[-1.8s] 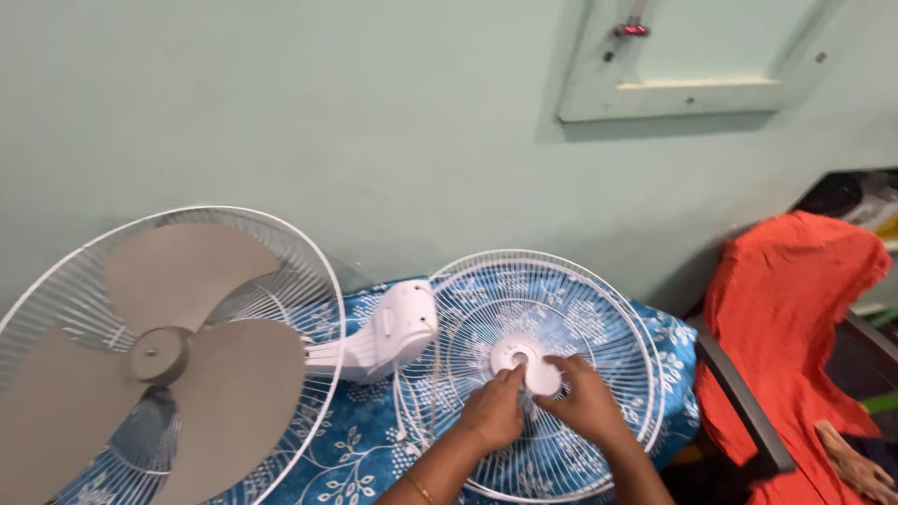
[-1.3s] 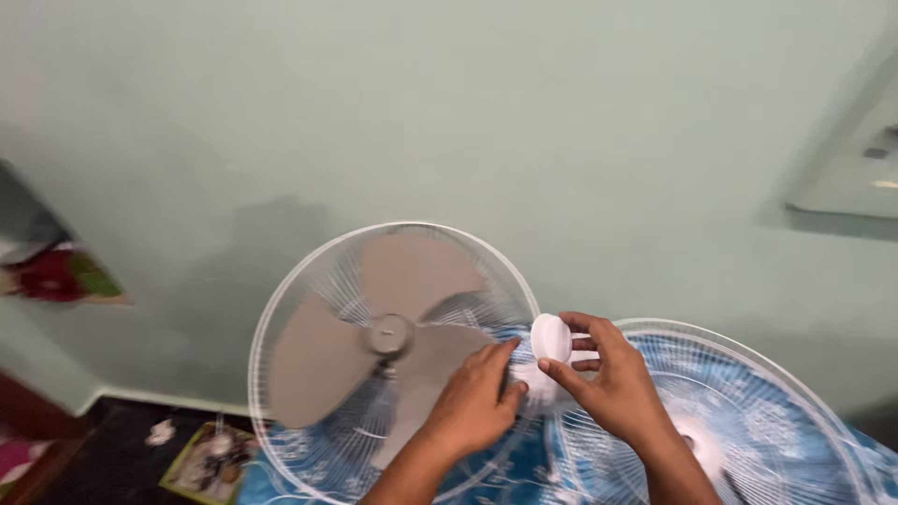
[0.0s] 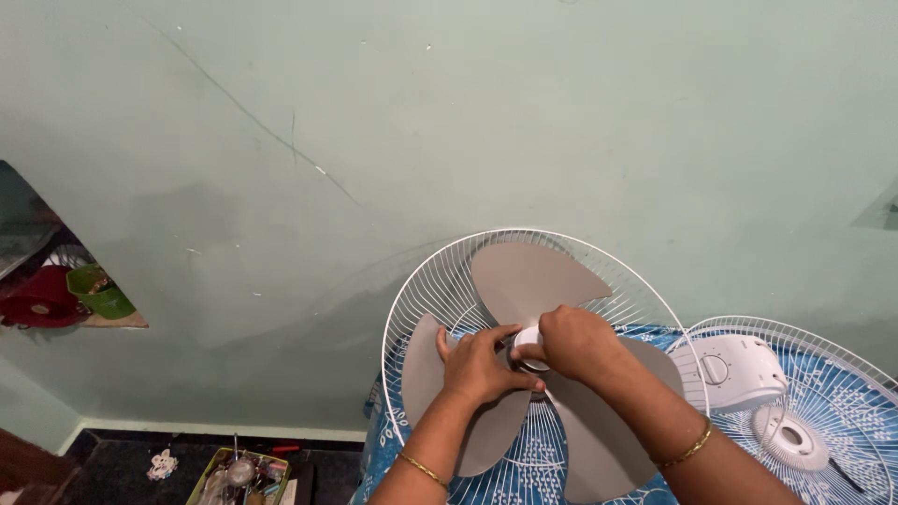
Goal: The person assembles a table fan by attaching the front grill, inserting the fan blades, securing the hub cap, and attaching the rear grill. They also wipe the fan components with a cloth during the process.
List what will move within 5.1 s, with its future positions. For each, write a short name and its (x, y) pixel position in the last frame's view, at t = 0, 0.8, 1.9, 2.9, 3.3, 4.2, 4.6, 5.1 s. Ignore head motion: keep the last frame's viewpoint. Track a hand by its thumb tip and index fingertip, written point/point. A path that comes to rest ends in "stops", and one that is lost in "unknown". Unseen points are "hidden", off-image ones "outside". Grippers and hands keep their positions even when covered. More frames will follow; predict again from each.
white round hub cap: (530, 346) (527, 353) (526, 348) (527, 352) (522, 348) (534, 306) (561, 318) (536, 348)
right hand: (520, 357)/(560, 346) (553, 365)/(513, 340) (529, 361)/(525, 327) (548, 365)/(503, 350) (526, 354)/(530, 327) (545, 298)/(526, 288) (586, 293)/(551, 297) (544, 368)/(514, 335)

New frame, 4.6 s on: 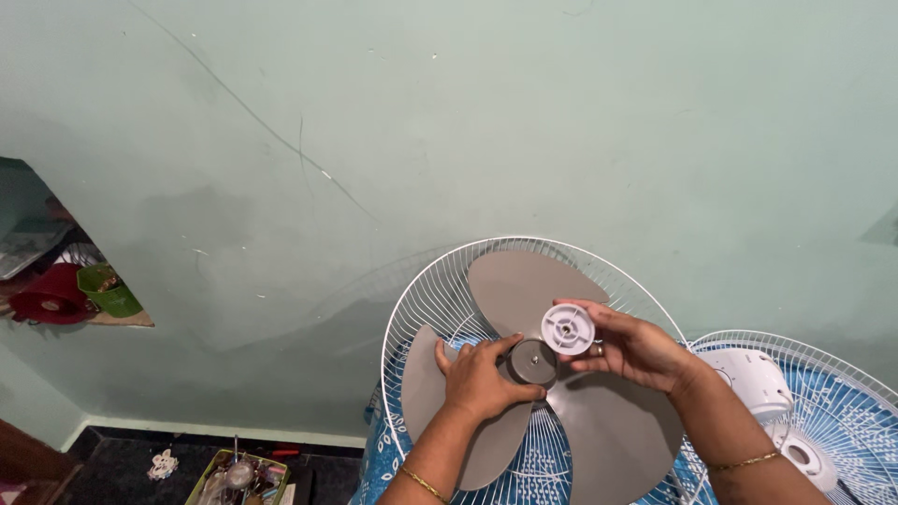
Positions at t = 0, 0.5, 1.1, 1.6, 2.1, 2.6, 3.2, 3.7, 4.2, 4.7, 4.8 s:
white round hub cap: (567, 330) (541, 358) (536, 370) (532, 364) (539, 370) (536, 361) (539, 365) (534, 359) (527, 376) (533, 364) (533, 364)
left hand: (546, 402)/(520, 339) (549, 403)/(523, 342) (526, 401)/(520, 342) (523, 393)/(517, 341) (533, 391)/(513, 348) (530, 389)/(523, 343) (530, 381)/(517, 344) (527, 395)/(519, 342) (522, 411)/(519, 349) stops
right hand: (593, 304)/(557, 307) (549, 380)/(519, 345) (559, 389)/(516, 357) (516, 373)/(537, 336) (559, 366)/(519, 363) (547, 382)/(531, 342) (558, 367)/(515, 364) (551, 381)/(527, 347) (536, 380)/(500, 385) (563, 358)/(524, 342) (583, 367)/(553, 334)

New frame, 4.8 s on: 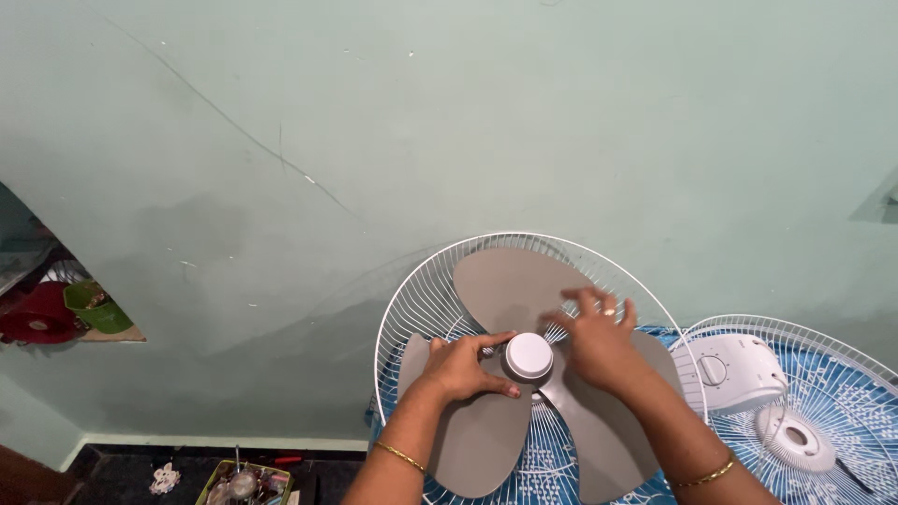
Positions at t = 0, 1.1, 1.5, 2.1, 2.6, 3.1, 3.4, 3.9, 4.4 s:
white round hub cap: (529, 353) (524, 355) (523, 360) (522, 359) (521, 360) (512, 361) (511, 362) (518, 369) (520, 358)
left hand: (517, 405)/(512, 337) (514, 404)/(508, 336) (515, 404)/(510, 339) (519, 395)/(519, 338) (514, 390)/(506, 342) (506, 393)/(505, 344) (505, 390)/(496, 360) (508, 390)/(494, 368) (519, 394)/(496, 322)
right hand: (579, 355)/(549, 324) (520, 368)/(538, 344) (523, 383)/(531, 339) (504, 367)/(529, 350) (509, 373)/(517, 341) (501, 362)/(512, 345) (502, 365)/(507, 351) (512, 378)/(504, 363) (510, 363)/(518, 330)

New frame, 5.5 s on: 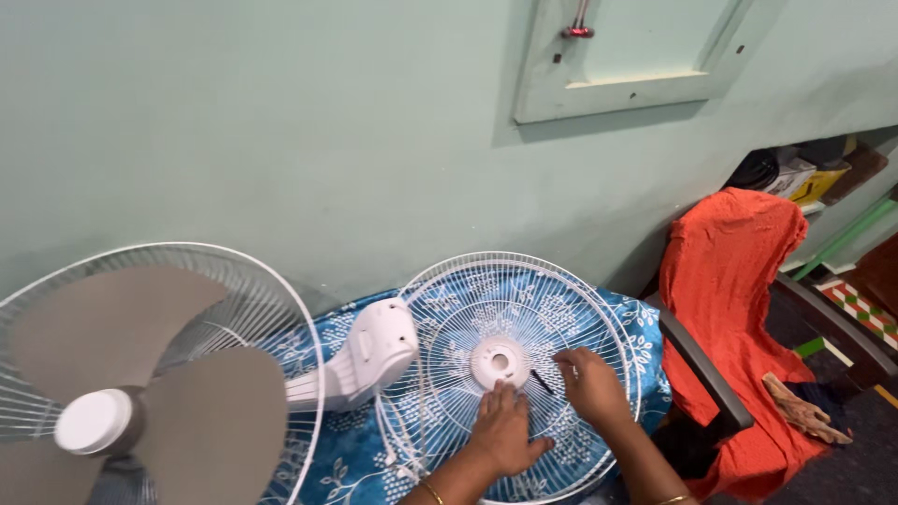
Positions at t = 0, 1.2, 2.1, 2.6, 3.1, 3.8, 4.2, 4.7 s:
orange patterned wiping cloth: (804, 412) (804, 412) (804, 412) (804, 412) (804, 412) (804, 412) (763, 358) (894, 273)
small black clip: (542, 380) (347, 473) hidden hidden hidden hidden hidden hidden
left hand: (553, 443)/(518, 390) outside/(330, 479) outside/(589, 459) (846, 496)/(828, 443) outside (825, 363)/(827, 337) (792, 371)/(787, 346) (802, 292)/(775, 295)
right hand: (560, 365)/(557, 358) (357, 487)/(347, 468) outside/(632, 468) (872, 466)/(882, 425) outside (817, 339)/(817, 325) (770, 384)/(763, 367) (867, 288)/(868, 276)

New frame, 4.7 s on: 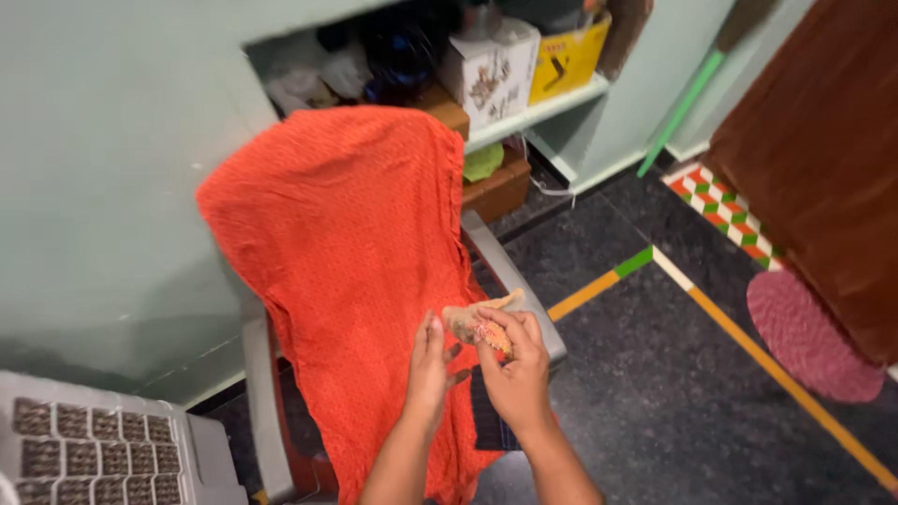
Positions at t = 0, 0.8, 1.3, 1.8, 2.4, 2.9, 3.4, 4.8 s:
orange patterned wiping cloth: (481, 325) hidden hidden outside outside outside hidden hidden

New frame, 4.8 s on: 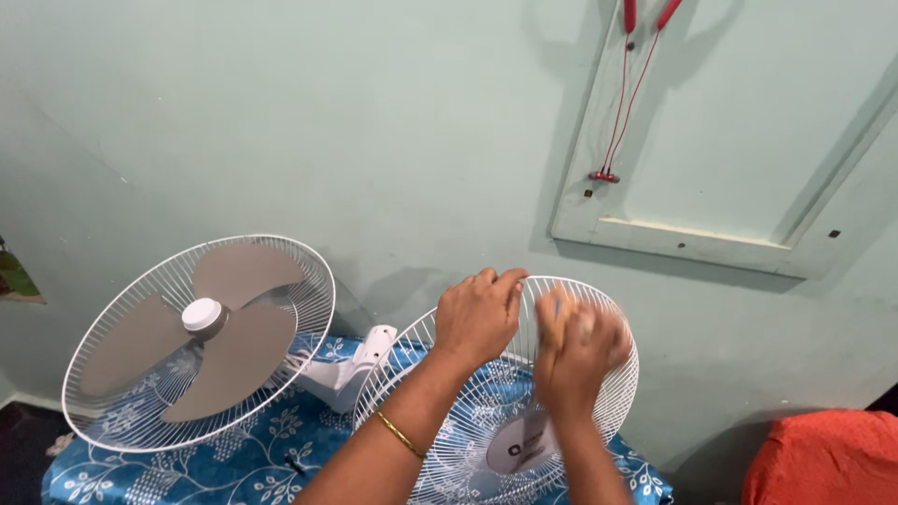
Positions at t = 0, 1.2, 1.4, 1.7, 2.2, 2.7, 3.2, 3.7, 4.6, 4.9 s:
white wire front fan grill: (505, 407) (472, 403) (471, 403) (467, 414) (567, 424) (533, 393) (502, 409) (531, 405) (445, 455) (479, 415)
orange patterned wiping cloth: (568, 320) (529, 413) (581, 326) (551, 305) (507, 291) (527, 380) (576, 308) (498, 304) (507, 375) (612, 344)
left hand: (520, 287)/(522, 276) (468, 304)/(445, 272) (460, 312)/(434, 278) (438, 335)/(407, 291) (494, 300)/(489, 320) (478, 290)/(474, 289) (460, 304)/(442, 318) (455, 315)/(444, 317) (507, 300)/(467, 322) (521, 284)/(473, 317)
right hand: (553, 327)/(570, 299) (488, 415)/(509, 381) (536, 351)/(559, 321) (576, 282)/(564, 292) (481, 272)/(497, 267) (502, 399)/(520, 367) (600, 289)/(596, 277) (471, 317)/(483, 301) (535, 316)/(549, 306) (711, 294)/(711, 298)

